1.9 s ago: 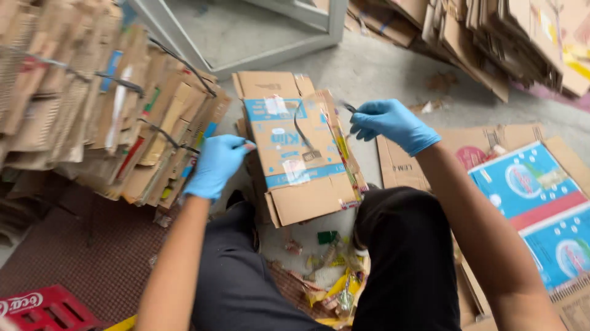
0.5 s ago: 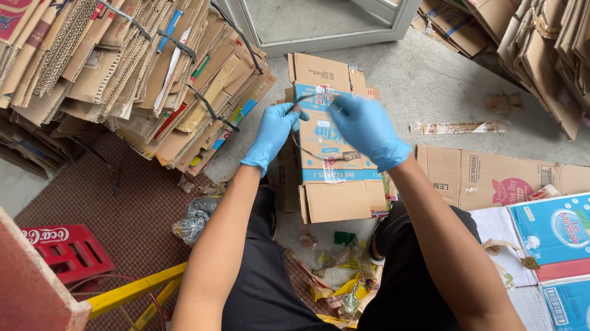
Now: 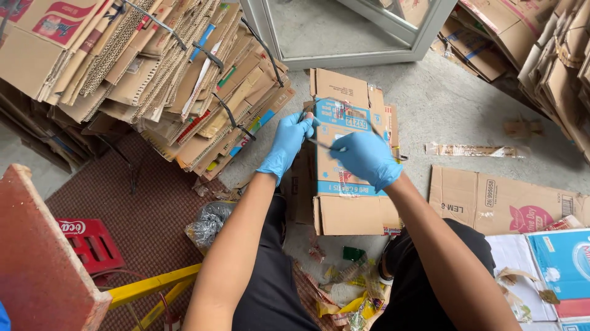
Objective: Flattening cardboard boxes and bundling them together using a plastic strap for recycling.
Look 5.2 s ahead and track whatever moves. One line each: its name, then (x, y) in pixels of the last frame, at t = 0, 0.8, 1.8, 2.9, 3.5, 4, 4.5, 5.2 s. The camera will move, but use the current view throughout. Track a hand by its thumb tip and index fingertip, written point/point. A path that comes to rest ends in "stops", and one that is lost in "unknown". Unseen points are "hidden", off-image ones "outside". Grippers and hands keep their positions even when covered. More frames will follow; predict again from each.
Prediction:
black plastic strap: (318, 143) (345, 117) (343, 144) (360, 155) (363, 161) (363, 141) (349, 142) (348, 137)
left hand: (311, 112)/(317, 122) (339, 120)/(341, 136) (348, 123)/(348, 122) (356, 149)/(362, 130) (359, 154)/(362, 154) (354, 134)/(356, 130) (352, 136)/(349, 137) (346, 123)/(347, 122)
right hand: (329, 154)/(328, 152) (369, 119)/(370, 102) (350, 139)/(349, 137) (357, 140)/(352, 138) (362, 154)/(356, 147) (372, 134)/(373, 128) (355, 135)/(352, 126) (353, 123)/(354, 116)

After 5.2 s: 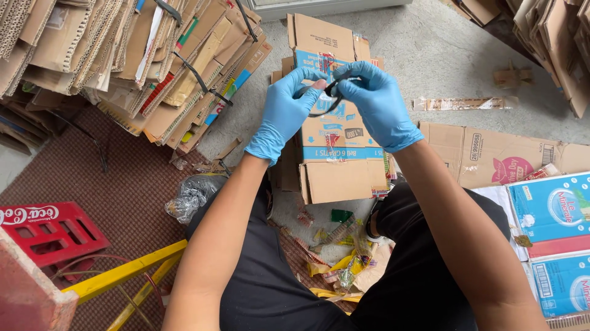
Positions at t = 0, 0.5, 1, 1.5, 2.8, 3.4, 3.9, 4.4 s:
black plastic strap: (330, 97) (336, 105) (326, 115) (329, 108) (318, 103) (319, 109) (332, 97) (332, 102)
left hand: (327, 80)/(328, 79) (333, 101)/(334, 96) (328, 103)/(328, 103) (325, 103)/(325, 101) (318, 88)/(316, 85) (314, 78)/(312, 84) (316, 82)/(317, 83) (319, 123)/(334, 113)
right hand: (335, 80)/(336, 72) (340, 90)/(342, 87) (331, 108)/(331, 97) (337, 105)/(325, 105) (318, 106)/(315, 113) (321, 119)/(334, 104) (342, 76)/(333, 75) (334, 66)/(334, 77)

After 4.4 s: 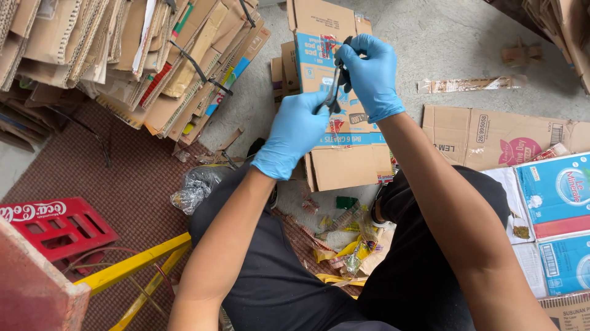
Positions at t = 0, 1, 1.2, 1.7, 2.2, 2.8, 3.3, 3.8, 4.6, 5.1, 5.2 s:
black plastic strap: (336, 87) (344, 97) (339, 93) (296, 97) (291, 88) (335, 79) (356, 103) (337, 94) (320, 64) (311, 91) (311, 89)
left hand: (323, 110)/(338, 99) (330, 124)/(334, 128) (324, 124)/(327, 122) (274, 90)/(282, 77) (255, 86)/(263, 47) (306, 97)/(312, 99) (262, 95)/(263, 75) (264, 170)/(262, 168) (290, 107)/(288, 112) (291, 107)/(294, 101) (290, 104)/(293, 98)
right hand: (337, 49)/(337, 61) (343, 51)/(350, 71) (344, 53)/(344, 70) (317, 81)/(315, 87) (322, 93)/(314, 94) (349, 50)/(343, 63) (355, 67)/(349, 71) (355, 58)/(338, 48) (350, 50)/(346, 52) (329, 68)/(331, 70) (331, 66)/(331, 66)

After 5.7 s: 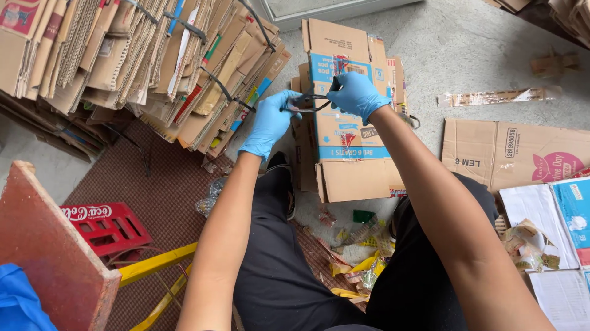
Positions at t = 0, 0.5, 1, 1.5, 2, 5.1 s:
black plastic strap: (309, 102) (292, 99) (292, 96) (293, 102) (305, 112) hidden
stack of flattened cardboard boxes with blue and purple print: (350, 115) (350, 115) (347, 111) (345, 111) (350, 115) (340, 146)
left hand: (299, 107)/(303, 103) (288, 96)/(293, 89) (284, 98)/(297, 92) (302, 112)/(301, 100) (297, 117)/(293, 120) (358, 124)/(352, 123)
right hand: (331, 96)/(330, 97) (308, 95)/(312, 82) (298, 102)/(298, 80) (293, 82)/(288, 82) (320, 81)/(306, 88) unknown

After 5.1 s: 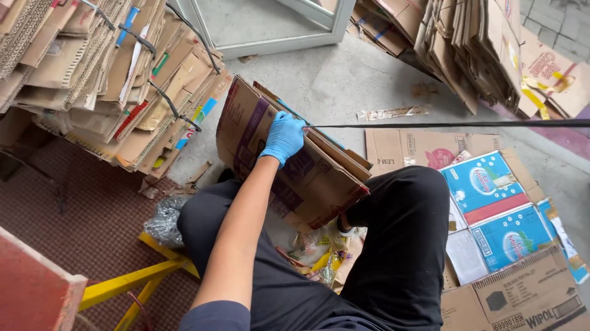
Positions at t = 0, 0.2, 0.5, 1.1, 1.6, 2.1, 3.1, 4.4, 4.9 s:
black plastic strap: hidden (394, 133) (392, 106) (327, 162) (334, 161) (307, 144) (299, 155) (301, 161) (277, 164)
left hand: (308, 130)/(303, 130) (305, 129)/(300, 132) (297, 129)/(295, 132) (283, 153)/(277, 155) (282, 162)/(282, 140) (279, 134)/(277, 133) (295, 139)/(290, 134) (266, 163)/(263, 162) (270, 167)/(260, 171)

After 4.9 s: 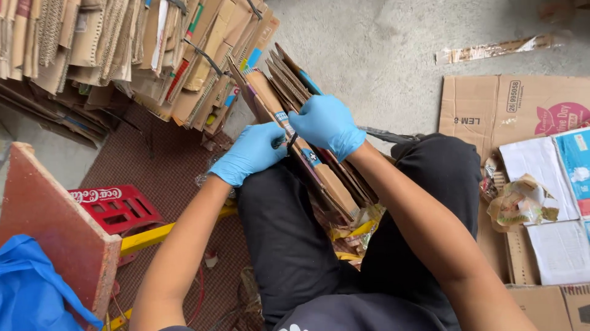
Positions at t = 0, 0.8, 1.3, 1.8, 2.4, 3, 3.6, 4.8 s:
black plastic strap: (292, 141) (371, 137) (329, 115) (316, 113) (324, 102) (328, 112) (322, 143) (321, 126)
stack of flattened cardboard boxes with blue and purple print: (302, 143) (315, 133) (322, 112) (298, 121) (293, 120) (304, 124) (306, 120) (319, 117)
left hand: (288, 143)/(277, 146) (325, 131)/(290, 94) (349, 118)/(323, 92) (281, 126)/(276, 144) (289, 108)/(299, 119) (288, 120)/(293, 126) (292, 148)/(293, 150) (287, 122)/(289, 124)
right hand: (290, 113)/(308, 132) (280, 101)/(303, 119) (277, 146)/(288, 148) (258, 140)/(268, 142) (308, 136)/(308, 133) (305, 135)/(301, 131) (307, 130)/(305, 130) (316, 135)/(313, 119)

